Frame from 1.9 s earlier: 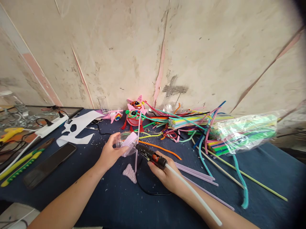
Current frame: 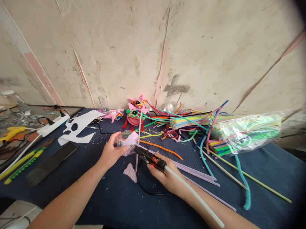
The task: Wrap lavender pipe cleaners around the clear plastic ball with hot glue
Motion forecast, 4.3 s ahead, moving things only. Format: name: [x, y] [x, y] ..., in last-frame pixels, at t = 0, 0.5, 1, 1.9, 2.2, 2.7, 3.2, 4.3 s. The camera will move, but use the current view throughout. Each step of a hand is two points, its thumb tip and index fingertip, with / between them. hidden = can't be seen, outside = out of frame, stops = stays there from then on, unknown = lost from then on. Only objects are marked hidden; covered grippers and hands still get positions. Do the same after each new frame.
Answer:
clear plastic ball with lavender wrapping: [128, 143] [127, 143] [120, 135] [123, 139] [125, 141] [126, 144] stops
black hot glue gun: [152, 159] [162, 150] [175, 152] [175, 155] stops
lavender pipe cleaner: [139, 140] [139, 140] [139, 140] [138, 143] [143, 136] [175, 137] [169, 123] [176, 124]
left hand: [128, 146]/[122, 133] [127, 144]/[121, 133] [116, 133]/[113, 129] [122, 139]/[116, 130] [123, 141]/[119, 132] [126, 144]/[121, 133] stops
right hand: [148, 164]/[155, 168] [156, 154]/[158, 159] [182, 157]/[178, 151] [139, 159]/[143, 160] [142, 141]/[145, 148] [141, 131]/[141, 135] [139, 132]/[139, 137] [137, 136]/[137, 140]

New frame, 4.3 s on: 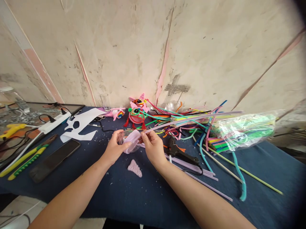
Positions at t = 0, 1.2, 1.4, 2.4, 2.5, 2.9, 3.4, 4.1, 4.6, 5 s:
lavender pipe cleaner: [179, 122] [159, 121] [159, 121] [157, 122] [157, 122] [154, 123] stops
right hand: [141, 133]/[141, 136] [136, 138]/[141, 138] [136, 138]/[141, 138] [136, 141]/[141, 138] stops

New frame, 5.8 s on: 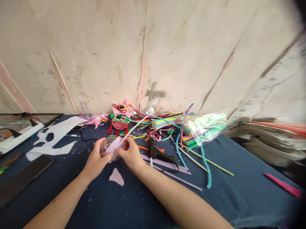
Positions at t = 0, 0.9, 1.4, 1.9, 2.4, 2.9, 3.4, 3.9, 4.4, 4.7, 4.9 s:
lavender pipe cleaner: [134, 128] [134, 127] [134, 127] [134, 127] [133, 129] [132, 129] [135, 128] [141, 136] [141, 139] stops
right hand: [116, 149]/[122, 144] [115, 150]/[122, 144] [116, 150]/[122, 144] [117, 149]/[122, 145] [117, 149]/[122, 145] [116, 149]/[122, 145] [128, 138]/[127, 138] [122, 144]/[120, 145] [121, 144]/[120, 145] stops

